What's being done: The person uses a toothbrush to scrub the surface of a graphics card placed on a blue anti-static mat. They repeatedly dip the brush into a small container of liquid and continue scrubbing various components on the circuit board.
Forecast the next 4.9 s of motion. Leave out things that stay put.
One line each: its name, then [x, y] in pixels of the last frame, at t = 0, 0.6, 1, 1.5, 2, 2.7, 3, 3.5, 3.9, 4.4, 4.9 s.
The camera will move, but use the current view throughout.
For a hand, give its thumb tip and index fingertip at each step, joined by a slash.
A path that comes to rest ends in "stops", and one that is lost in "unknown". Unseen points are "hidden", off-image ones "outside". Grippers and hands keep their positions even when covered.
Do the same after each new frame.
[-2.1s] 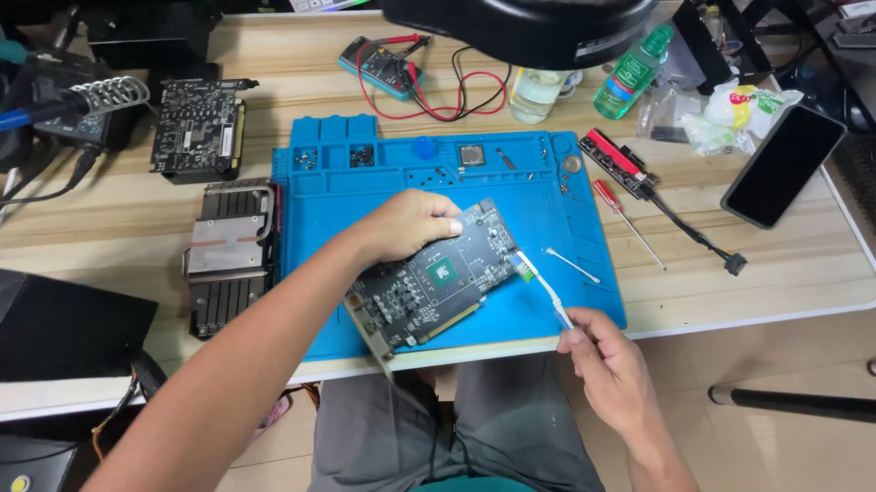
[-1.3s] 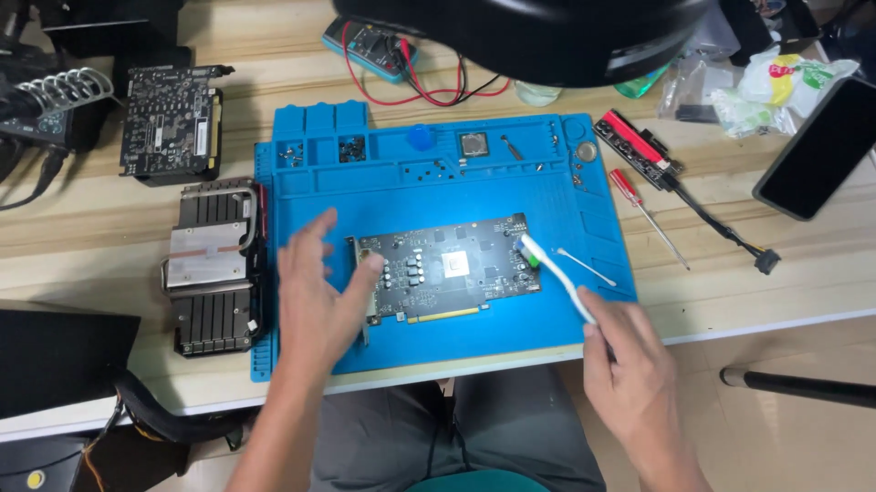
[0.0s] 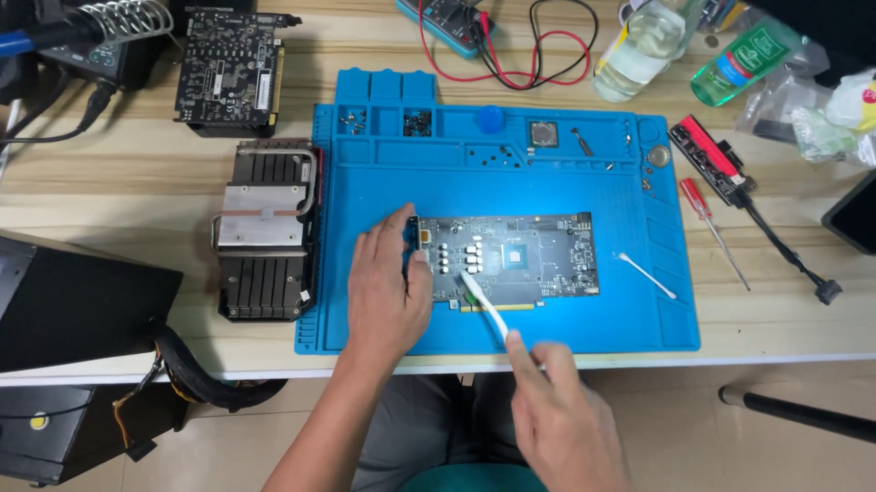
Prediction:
white toothbrush with green bristles: [495, 317] [486, 318] [497, 320] [518, 320] [576, 307] [595, 301] [595, 328] [647, 305] [622, 289] [580, 286] [565, 270]
right hand: [522, 388]/[512, 336] [527, 385]/[507, 336] [545, 364]/[519, 328] [565, 359]/[542, 327] [621, 359]/[599, 323] [632, 358]/[614, 320] [632, 396]/[619, 353] [691, 364]/[674, 328] [659, 339]/[638, 310] [608, 352]/[602, 304] [590, 332]/[583, 285]

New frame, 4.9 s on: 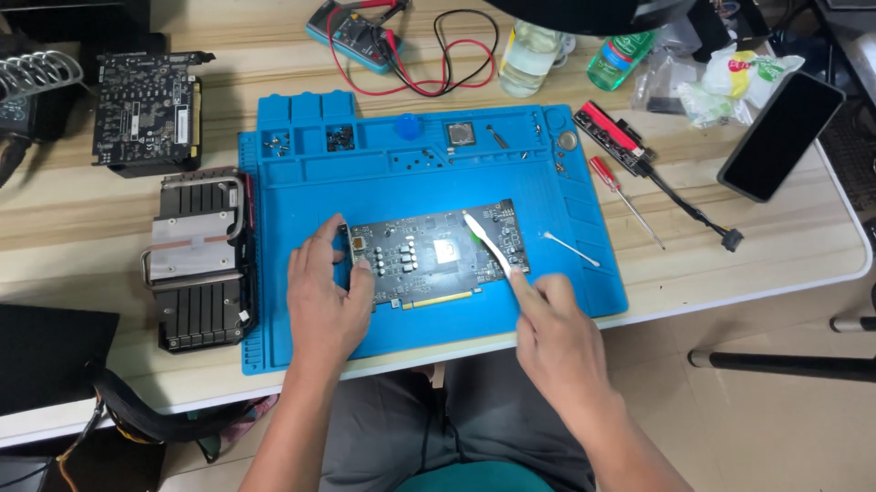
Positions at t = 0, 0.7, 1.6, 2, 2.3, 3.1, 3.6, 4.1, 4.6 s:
white toothbrush with green bristles: [498, 256] [468, 245] [452, 267] [461, 290] [405, 272] [388, 274] [382, 262] [405, 245] [449, 228]
right hand: [529, 310]/[515, 267] [501, 297]/[478, 260] [484, 320]/[465, 276] [501, 351]/[477, 305] [429, 333]/[418, 286] [407, 343]/[391, 287] [387, 330]/[385, 273] [458, 290]/[411, 257] [504, 227]/[463, 234]

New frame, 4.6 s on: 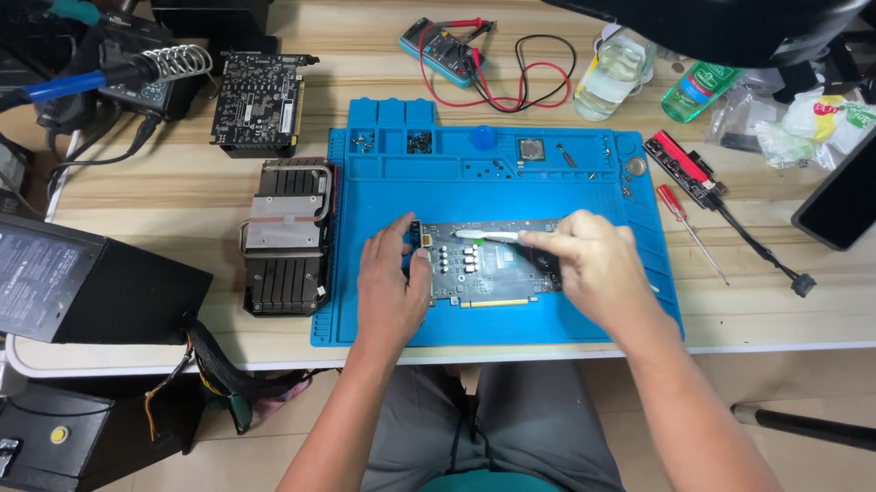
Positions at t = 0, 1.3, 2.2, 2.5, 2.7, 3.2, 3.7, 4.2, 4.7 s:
white toothbrush with green bristles: [512, 238] [519, 255] [501, 274] [522, 320] [486, 296] [461, 276] [462, 289] [467, 304] [471, 304]
right hand: [566, 242]/[525, 244] [562, 296]/[524, 266] [522, 334]/[510, 284] [563, 389]/[535, 334] [523, 355]/[501, 312] [475, 339]/[467, 287] [473, 353]/[469, 303] [481, 366]/[475, 318] [493, 367]/[481, 321]

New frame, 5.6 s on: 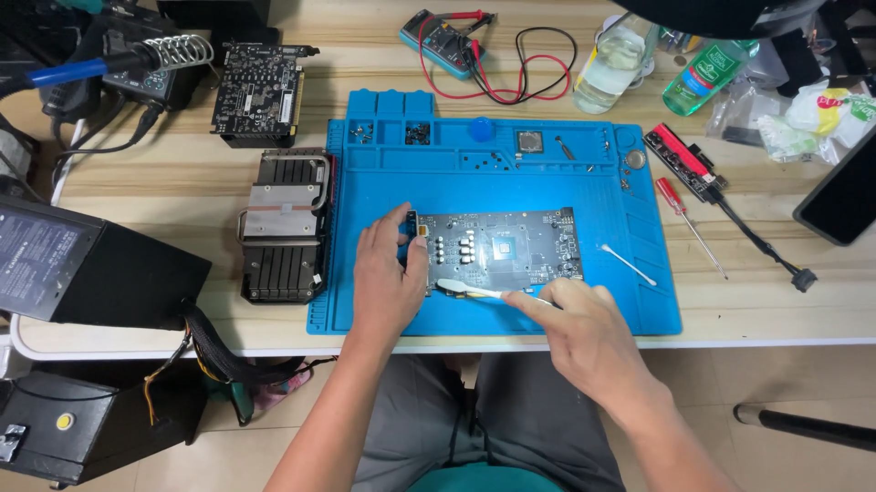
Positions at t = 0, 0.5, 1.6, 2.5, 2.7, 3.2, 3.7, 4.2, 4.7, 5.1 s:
white toothbrush with green bristles: [494, 294] [511, 286] [499, 281] [552, 280] [598, 257] [570, 251] [507, 280] [539, 288] [532, 281] [527, 287]
right hand: [553, 305]/[505, 296] [569, 301]/[523, 292] [555, 291]/[512, 285] [583, 322]/[572, 281] [609, 285]/[611, 258] [582, 268]/[594, 242] [543, 298]/[530, 284] [578, 309]/[569, 297] [568, 302]/[560, 288] [557, 305]/[552, 295]

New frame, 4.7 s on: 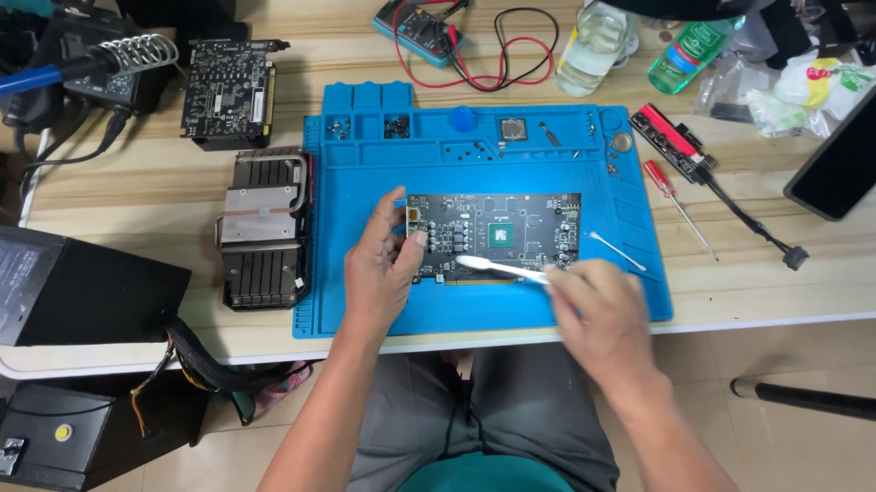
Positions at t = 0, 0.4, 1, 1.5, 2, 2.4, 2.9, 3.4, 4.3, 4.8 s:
bare graphics card with green chip: [493, 238] [490, 237] [494, 242] [491, 242] [479, 241] [470, 244] [473, 243] [472, 249] [471, 245] [466, 250]
white toothbrush with green bristles: [520, 272] [514, 278] [579, 212] [583, 222] [590, 231] [572, 233] [559, 241] [547, 252] [557, 249] [568, 221]
left hand: [415, 238]/[396, 194] [411, 240]/[394, 197] [413, 247]/[387, 196] [397, 243]/[381, 198] [385, 238]/[372, 198] [396, 237]/[371, 199] [397, 230]/[377, 204] [396, 228]/[380, 212] [391, 214]/[377, 212] [390, 228]/[376, 218]
right hand: [557, 291]/[548, 277] [546, 295]/[540, 285] [578, 241]/[590, 210] [583, 249]/[586, 214] [579, 256]/[584, 216] [575, 254]/[573, 216] [569, 251]/[565, 215] [567, 254]/[559, 223] [569, 255]/[556, 227] [589, 246]/[572, 229]

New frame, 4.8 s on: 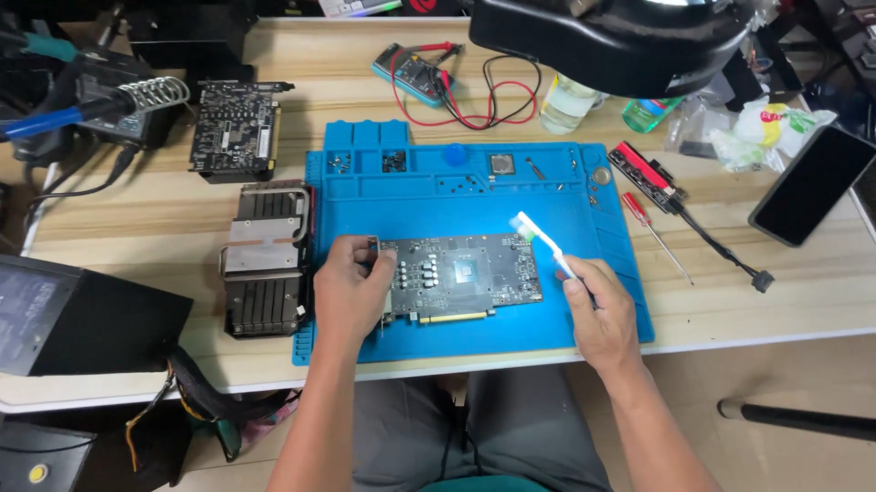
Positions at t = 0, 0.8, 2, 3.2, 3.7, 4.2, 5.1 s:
white toothbrush with green bristles: [554, 250] [581, 263] [561, 266] [569, 271] [553, 275] [560, 286] [561, 298]
left hand: [387, 256]/[373, 247] [389, 280]/[369, 243] [384, 277]/[367, 242] stops
right hand: [574, 274]/[558, 258] [619, 277]/[605, 266] [598, 278]/[585, 265] [609, 287]/[595, 273] [590, 291]/[575, 275] [598, 301]/[585, 288] [598, 310]/[585, 297]

